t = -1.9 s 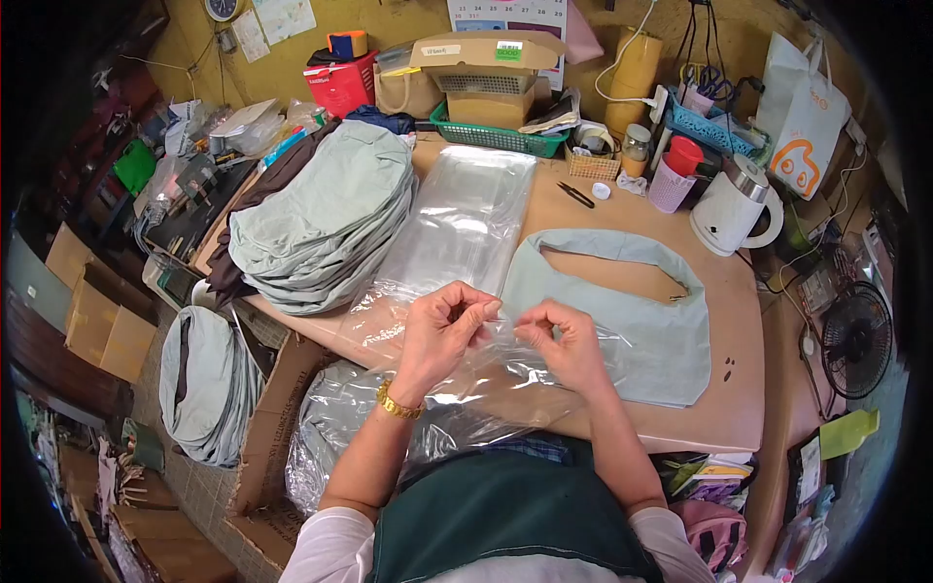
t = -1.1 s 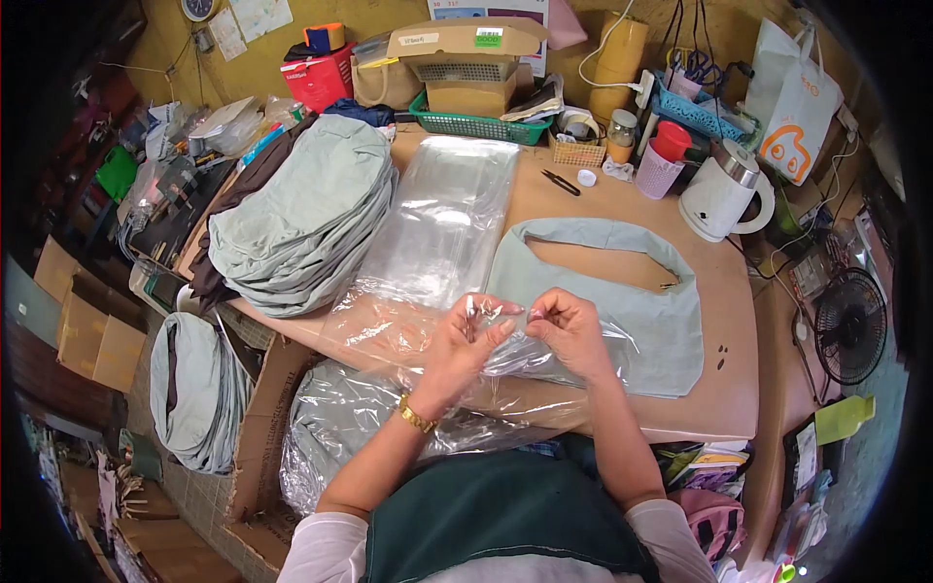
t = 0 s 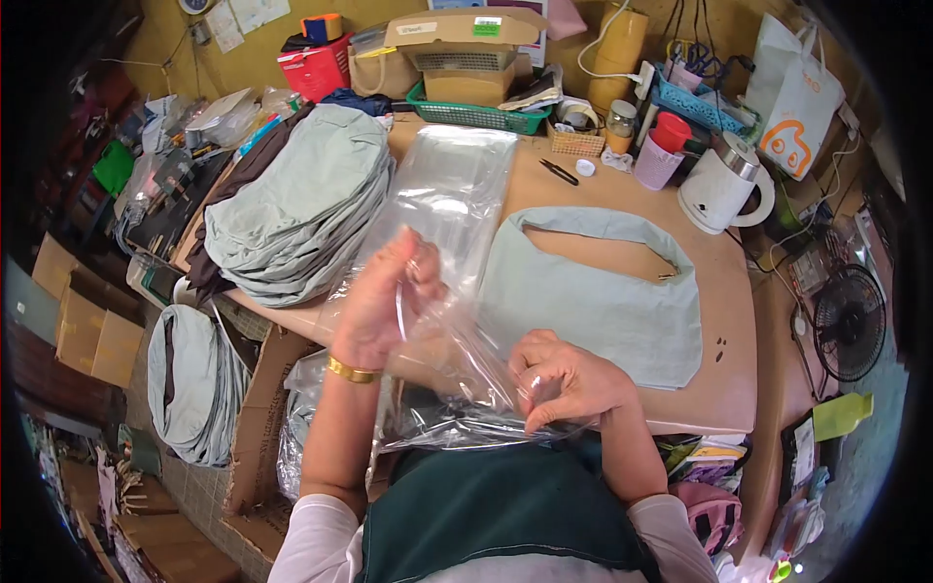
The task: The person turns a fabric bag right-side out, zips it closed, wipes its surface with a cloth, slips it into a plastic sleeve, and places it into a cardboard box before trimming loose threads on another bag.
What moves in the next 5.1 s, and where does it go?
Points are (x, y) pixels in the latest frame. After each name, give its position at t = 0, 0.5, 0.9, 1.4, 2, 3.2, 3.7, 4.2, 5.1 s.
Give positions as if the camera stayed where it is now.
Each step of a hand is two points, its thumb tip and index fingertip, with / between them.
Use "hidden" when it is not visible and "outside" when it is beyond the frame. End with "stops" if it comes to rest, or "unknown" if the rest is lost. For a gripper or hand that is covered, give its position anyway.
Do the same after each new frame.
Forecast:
clear plastic sleeve: (459, 372) (526, 364) (521, 373) (484, 353) (524, 372) (507, 331) (527, 349) (551, 363) (497, 258)
left hand: (405, 231)/(419, 258) (394, 199)/(397, 229) (462, 298)/(469, 293) (411, 227)/(413, 251) (438, 330)/(437, 322) (380, 236)/(407, 247) (424, 297)/(442, 298) (434, 377)/(438, 371) (580, 338)/(559, 323)
right hand: (525, 436)/(529, 413) (739, 328)/(720, 332) (708, 324)/(694, 333) (601, 384)/(599, 389) (691, 328)/(672, 332) (606, 393)/(606, 392) (681, 337)/(656, 333) (687, 379)/(670, 354) (624, 365)/(652, 332)

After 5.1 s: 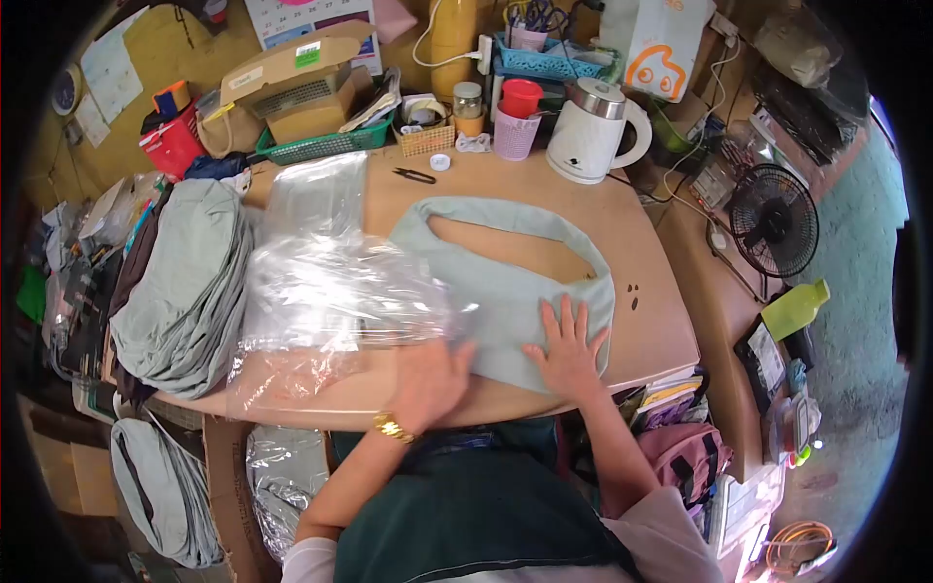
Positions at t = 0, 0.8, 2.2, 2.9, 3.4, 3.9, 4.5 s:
pale green fabric shoulder bag: (503, 299) (494, 335) (363, 308) (398, 185) (520, 258) (496, 303) (506, 282)
clear plastic sleeve: (357, 291) (386, 305) (314, 259) (330, 219) (549, 257) (537, 311) (517, 307)
left hand: (465, 342)/(442, 333) (446, 433)/(432, 390) (298, 331)/(263, 255) (370, 423)/(385, 353) (517, 431)/(584, 358) (548, 485)/(630, 453) (429, 366)/(389, 306)
right hand: (528, 349)/(548, 306) (444, 313)/(446, 306) (391, 318)/(396, 306) (470, 159)/(443, 154) (529, 209)/(531, 185) (499, 288)/(515, 248) (527, 270)/(547, 236)

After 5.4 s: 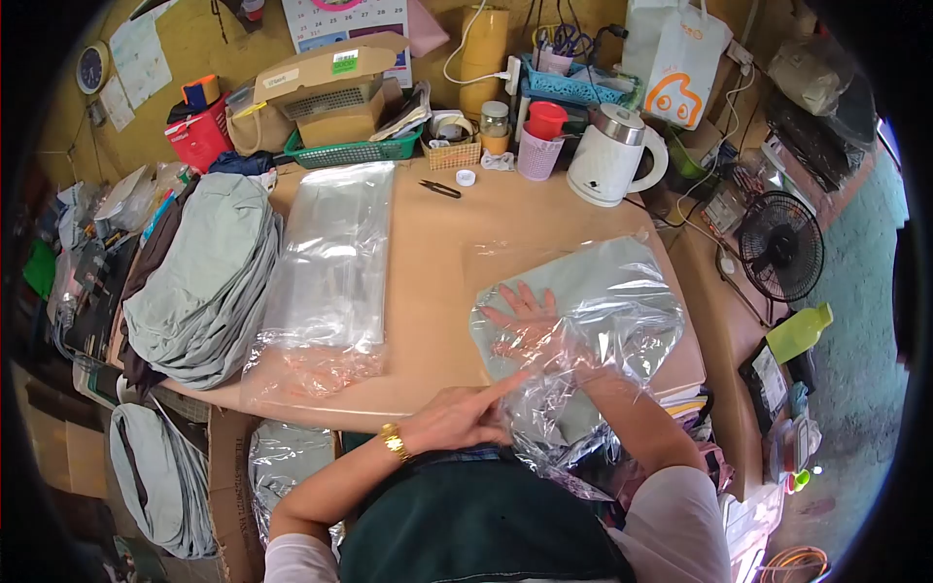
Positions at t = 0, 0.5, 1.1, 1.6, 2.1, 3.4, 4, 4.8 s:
pale green fabric shoulder bag: (576, 313) (573, 310) (555, 329) (505, 340) (495, 338) (372, 343) (384, 352) (394, 346)
clear plastic sleeve: (576, 335) (573, 332) (554, 359) (525, 350) (519, 352) (428, 336) (458, 346) (458, 339)
left hand: (504, 431)/(523, 374) (479, 341)/(474, 336) (454, 380)/(418, 339) (449, 410)/(403, 362) (419, 350)/(389, 324) (322, 431)/(294, 410) (373, 284)/(354, 255) (384, 276)/(366, 251)
right hand: (495, 348)/(488, 309) (484, 289)/(500, 252) (467, 400)/(454, 353) (482, 283)/(497, 239) (473, 273)/(486, 233) (625, 344)/(623, 343) (564, 296)/(591, 274) (564, 288)/(547, 286)

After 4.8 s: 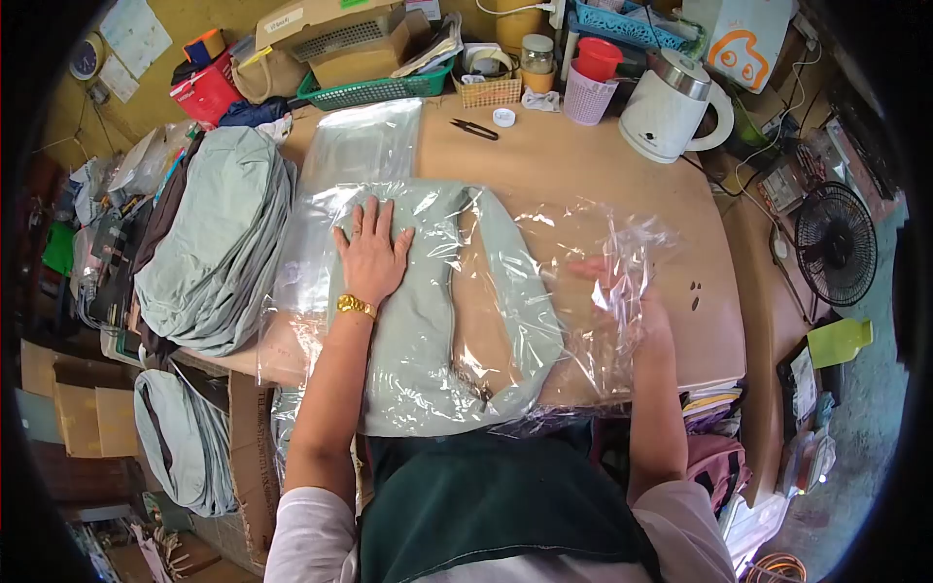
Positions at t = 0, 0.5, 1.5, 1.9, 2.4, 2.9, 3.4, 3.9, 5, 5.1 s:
pale green fabric shoulder bag: (417, 309) (417, 307) (421, 306) (406, 296) (391, 294) (394, 292) (407, 272) (447, 208) (340, 405) (323, 394)
clear plastic sleeve: (488, 309) (502, 299) (507, 295) (512, 295) (496, 282) (476, 287) (485, 223) (511, 99) (405, 362) (395, 349)
left hand: (407, 231)/(386, 202) (406, 232)/(385, 203) (405, 232)/(381, 204) (378, 206)/(352, 180) (390, 214)/(357, 187) (151, 252)/(174, 213) unknown
right hand: (615, 262)/(595, 255) (535, 300)/(515, 274) (607, 351)/(587, 320) (653, 363)/(642, 362) (590, 279)/(619, 254) (608, 252)/(644, 239) outside unknown

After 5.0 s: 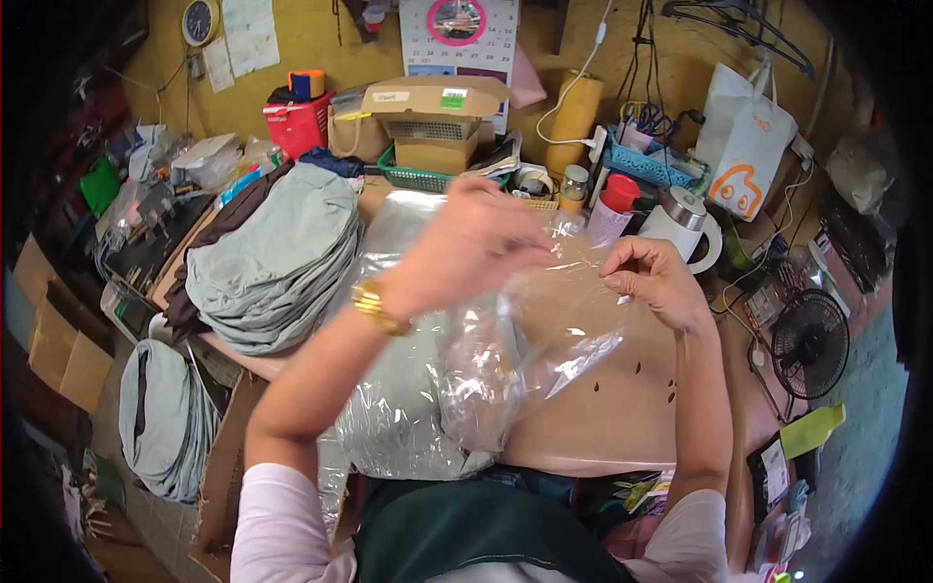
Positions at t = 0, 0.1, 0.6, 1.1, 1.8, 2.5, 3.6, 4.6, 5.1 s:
pale green fabric shoulder bag: (408, 386) (413, 365) (411, 380) (420, 379) (402, 384) (412, 385) (417, 403) (430, 408) (428, 404)
clear plastic sleeve: (466, 364) (473, 344) (468, 363) (473, 352) (451, 357) (455, 368) (448, 396) stops
left hand: (533, 264)/(536, 253) (484, 229)/(469, 232) (416, 338)/(423, 320) (374, 230)/(380, 228) (308, 230)/(318, 257) (389, 307)/(407, 278) (495, 240)/(514, 208) (469, 332)/(479, 324) (485, 324)/(487, 328)
right hand: (607, 280)/(602, 272) (623, 286)/(622, 283) (637, 324)/(640, 314) (691, 268)/(675, 272) (693, 302)/(692, 293) (700, 302)/(697, 297) (503, 284)/(504, 268) (496, 287)/(505, 265) (524, 277)/(475, 280)

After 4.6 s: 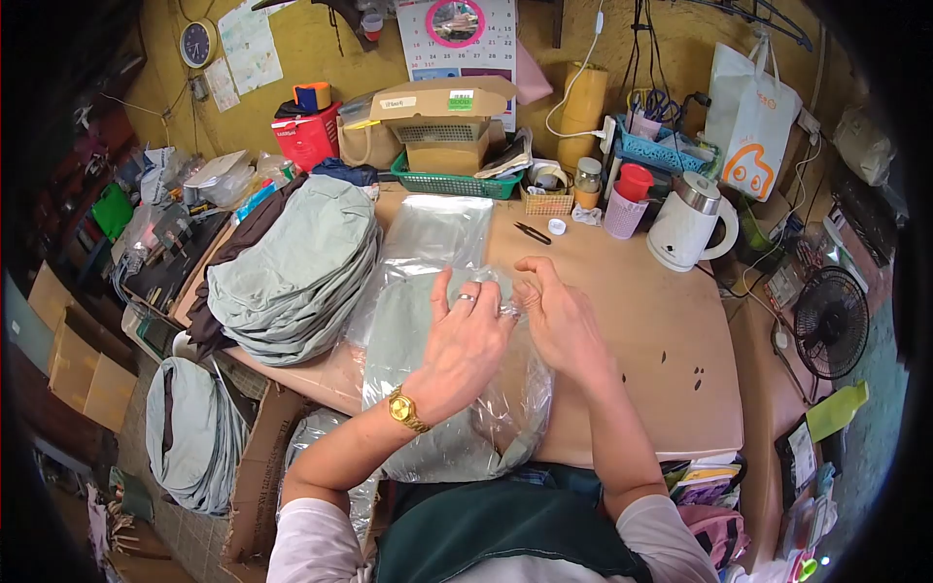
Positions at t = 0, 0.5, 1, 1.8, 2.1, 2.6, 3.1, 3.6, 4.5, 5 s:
pale green fabric shoulder bag: (459, 408) (457, 404) (455, 385) (431, 378) (425, 378) (426, 377) (429, 376) (428, 373) (598, 345) (586, 348)
clear plastic sleeve: (481, 396) (481, 391) (483, 379) (460, 378) (458, 378) (459, 378) (462, 377) (468, 374) (554, 347) (539, 347)
left hand: (495, 331)/(504, 322) (510, 321)/(512, 325) (501, 357)/(487, 356) (528, 348)/(527, 328) (516, 342)/(515, 334) (521, 361)/(523, 346) (524, 359)/(527, 336) (517, 362)/(522, 347) (429, 323)/(426, 316) (449, 299)/(452, 307)
right hand: (518, 284)/(525, 262) (545, 272)/(496, 279) (557, 310)/(557, 290) (541, 325)/(533, 320) (543, 348)/(544, 343) (530, 345)/(534, 339) (542, 347)/(541, 359) (566, 319)/(560, 329) (667, 344)/(672, 323) (571, 281)/(573, 281)

